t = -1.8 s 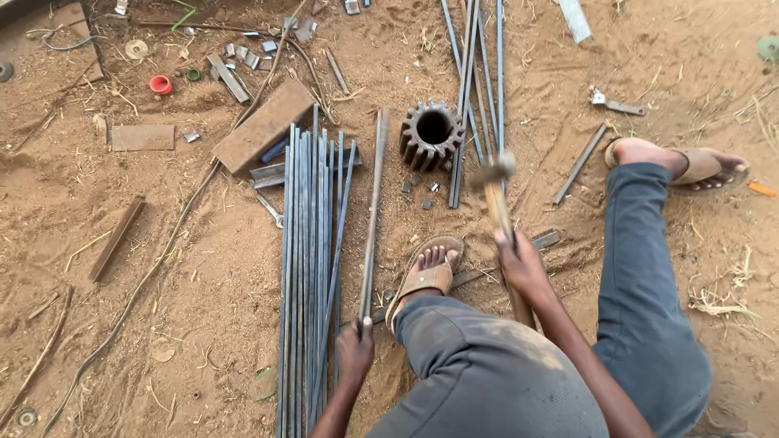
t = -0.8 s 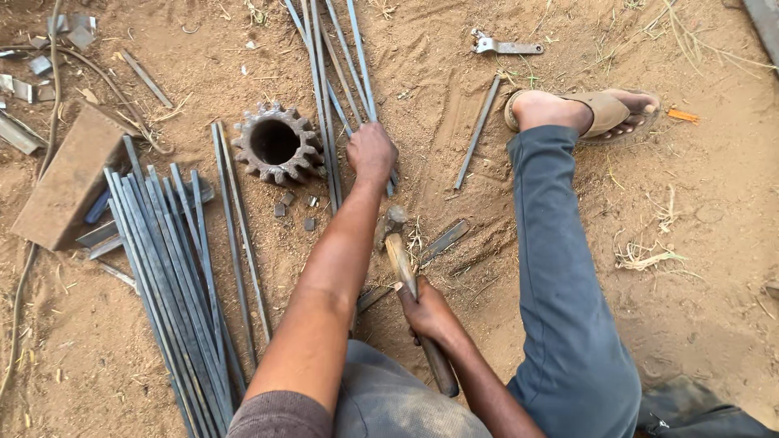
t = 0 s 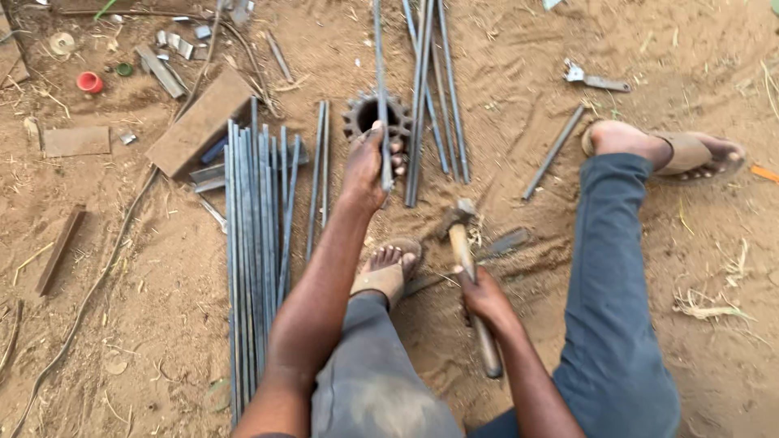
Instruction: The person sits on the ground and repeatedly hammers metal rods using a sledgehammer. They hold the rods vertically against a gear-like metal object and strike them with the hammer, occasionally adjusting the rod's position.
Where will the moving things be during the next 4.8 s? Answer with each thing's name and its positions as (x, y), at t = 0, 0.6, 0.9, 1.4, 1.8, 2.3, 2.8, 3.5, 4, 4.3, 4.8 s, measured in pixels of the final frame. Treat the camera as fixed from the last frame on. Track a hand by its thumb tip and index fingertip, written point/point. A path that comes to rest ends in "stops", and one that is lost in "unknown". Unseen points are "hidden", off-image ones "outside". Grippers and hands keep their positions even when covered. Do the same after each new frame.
wooden-handled sledgehammer: (467, 270) (475, 279) (478, 276) (475, 279) (469, 233) (397, 150) (406, 142) (413, 126) (483, 239) (475, 237) (475, 236)
blue-grey metal rod: (381, 88) (355, 70) (359, 79) (356, 110) (368, 113) (351, 127) (357, 121) (363, 171) (388, 128) (371, 73) (329, 7)
left hand: (377, 130)/(394, 132) (363, 89)/(381, 98) (370, 93)/(386, 89) (378, 144)/(394, 149) (381, 210)/(392, 222) (370, 226)/(373, 231) (367, 239)/(368, 236) (354, 292)/(354, 290) (379, 205)/(371, 208) (372, 130)/(368, 134) (324, 31)/(331, 18)
right hand: (458, 271)/(461, 279) (466, 279)/(470, 290) (470, 280)/(474, 287) (466, 282)/(470, 292) (463, 255)/(466, 254) (393, 161)/(404, 161) (400, 155)/(409, 157) (404, 136)/(419, 127) (474, 244)/(475, 243) (466, 243)/(474, 246) (466, 242)/(471, 246)

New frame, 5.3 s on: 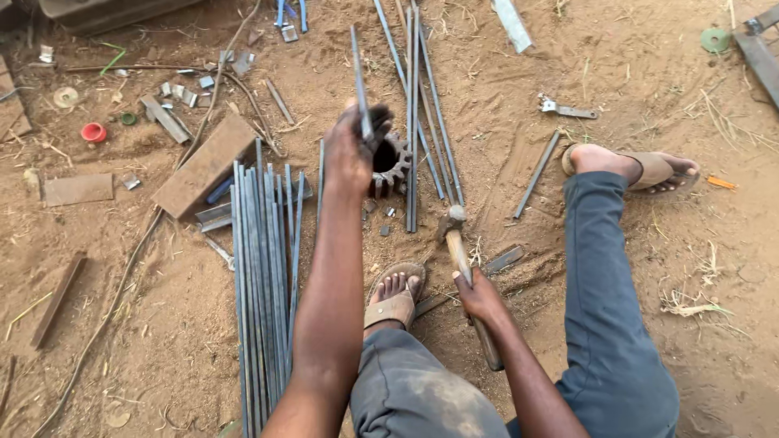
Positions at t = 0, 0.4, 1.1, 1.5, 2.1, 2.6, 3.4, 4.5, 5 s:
wooden-handled sledgehammer: (464, 270) (463, 272) (463, 275) (456, 237) (402, 170) (411, 171) (470, 252) (461, 258) (412, 165)
blue-grey metal rod: (360, 83) (357, 78) (367, 139) (376, 178) (376, 212) (368, 155) (375, 142) (382, 150) (381, 202)
left hand: (359, 108)/(372, 105) (352, 98)/(374, 89) (376, 192)/(385, 191) (365, 280)/(367, 296) (365, 319)/(368, 329) (367, 252)/(369, 262) (374, 175)/(391, 178) (377, 233)/(388, 238) (367, 306)/(368, 319)
right hand: (457, 278)/(462, 278) (457, 280)/(465, 279) (456, 280)/(459, 283) (450, 257)/(455, 248) (399, 181)/(404, 191) (406, 184)/(407, 191) (466, 261)/(463, 266) (457, 264)/(455, 266) (409, 177)/(412, 180)

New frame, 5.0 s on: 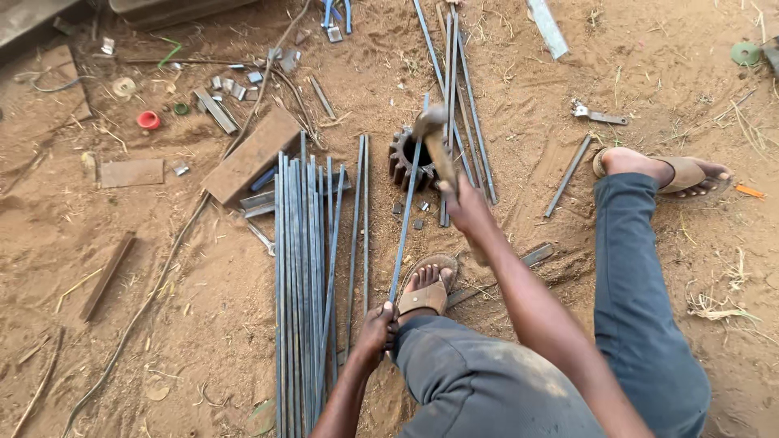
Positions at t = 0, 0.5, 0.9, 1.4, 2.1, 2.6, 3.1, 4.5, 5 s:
wooden-handled sledgehammer: (446, 170) (436, 171) (432, 173) (462, 208) (457, 208) (459, 177) (447, 178) (460, 205) (443, 184)
blue-grey metal rod: (408, 207) (398, 226) (394, 254) (402, 161) (406, 116) (405, 138) (409, 140) (417, 139) (423, 148)
left hand: (392, 309)/(393, 320) (380, 337)/(381, 350) (379, 355)/(380, 367) (396, 213)/(413, 222) (403, 128)/(425, 137) (406, 243)/(410, 250) (407, 237)/(409, 242) (418, 219)/(427, 224) (419, 210)/(424, 216)
right hand: (444, 181)/(444, 185) (433, 183)/(434, 185) (429, 192)/(435, 184) (458, 216)/(458, 217) (449, 218)/(460, 220) (456, 197)/(457, 199) (444, 187)/(448, 200) (456, 215)/(457, 224) (444, 198)/(448, 199)

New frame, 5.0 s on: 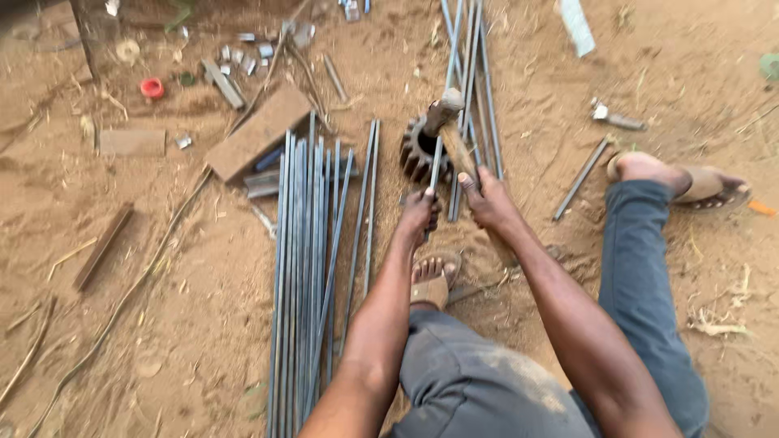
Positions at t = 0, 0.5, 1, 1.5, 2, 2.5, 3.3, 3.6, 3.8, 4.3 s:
wooden-handled sledgehammer: (463, 164) (465, 152) (459, 152) (503, 256) (495, 270) (491, 261) (493, 256) (495, 257) (506, 266) (507, 262)
blue-grey metal rod: (443, 122) (433, 86) (433, 91) (384, 162) (432, 196) stops
brownish metal rod: (470, 73) (470, 73) (470, 73) (470, 73) (470, 73) (519, 73) (570, 66) (618, 86) (578, 108) (545, 196)
left hand: (430, 188)/(436, 195) (427, 170)/(435, 174) (433, 172)/(440, 176) (377, 264)/(376, 270) (414, 239)/(409, 238) (449, 122)/(435, 104) (454, 90)/(472, 99) (472, 134)/(484, 133) (471, 118)/(472, 120) (434, 175)/(434, 169)
right hand: (462, 180)/(465, 180) (464, 173)/(468, 175) (454, 175)/(465, 173) (497, 269)/(498, 278) (486, 273)/(487, 279) (487, 268)/(486, 274) (490, 256)/(482, 264) (491, 261)/(486, 269) (500, 268)/(496, 279) (502, 268)/(498, 274)

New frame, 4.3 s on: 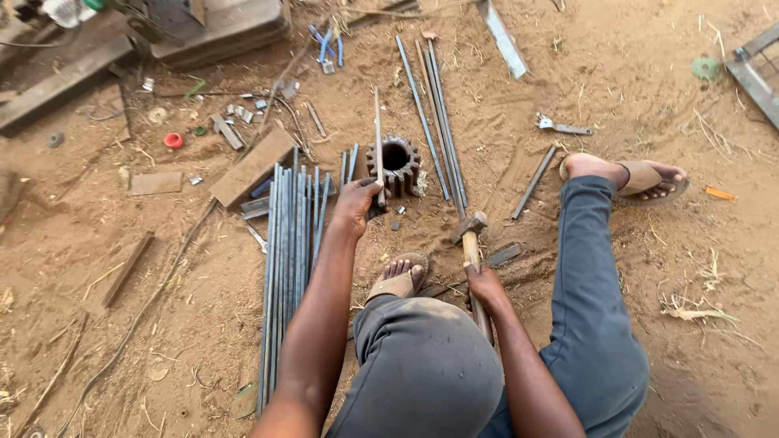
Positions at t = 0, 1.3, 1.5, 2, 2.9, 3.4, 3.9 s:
brownish metal rod: (379, 144) (373, 126) (375, 124) (376, 126) (369, 125) (370, 132) (366, 150)
left hand: (380, 182)/(383, 179) (372, 130)/(383, 141) (369, 123)/(383, 139) (379, 126)/(389, 141) (371, 129)/(394, 135) (384, 138)/(394, 145) (381, 220)/(389, 225)

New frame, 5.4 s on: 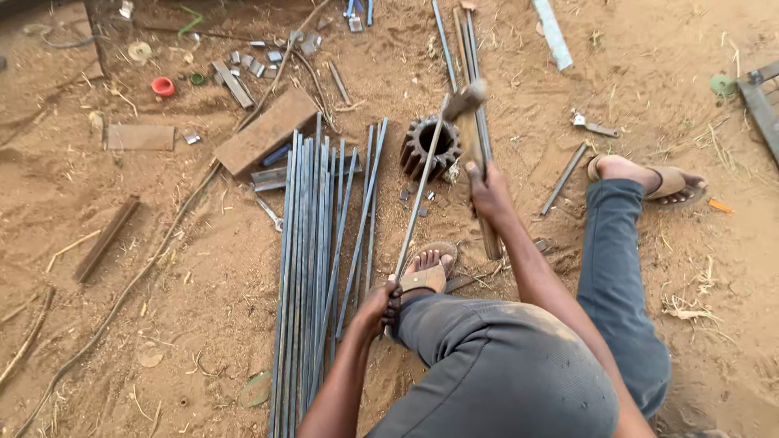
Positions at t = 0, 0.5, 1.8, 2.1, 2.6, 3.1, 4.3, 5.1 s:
wooden-handled sledgehammer: (477, 161) (462, 165) (476, 244) (478, 245) (479, 245) (478, 249) (464, 164) (489, 235)
brownish metal rod: (420, 195) (419, 206) (444, 139) (452, 125) (458, 126) (431, 156) (414, 207) (413, 194)
left hand: (393, 284)/(393, 296) (394, 294)/(394, 306) (439, 153)/(455, 164) (445, 134)/(467, 143) (452, 136)/(469, 147) (422, 206)/(431, 213) (389, 291)/(384, 286) (390, 295)/(386, 298)
right hand: (471, 164)/(469, 172) (460, 175)/(463, 178) (470, 262)/(469, 270) (472, 263)/(471, 270) (472, 264)/(470, 271) (472, 268)/(470, 273) (456, 171)/(457, 174) (488, 245)/(490, 243)

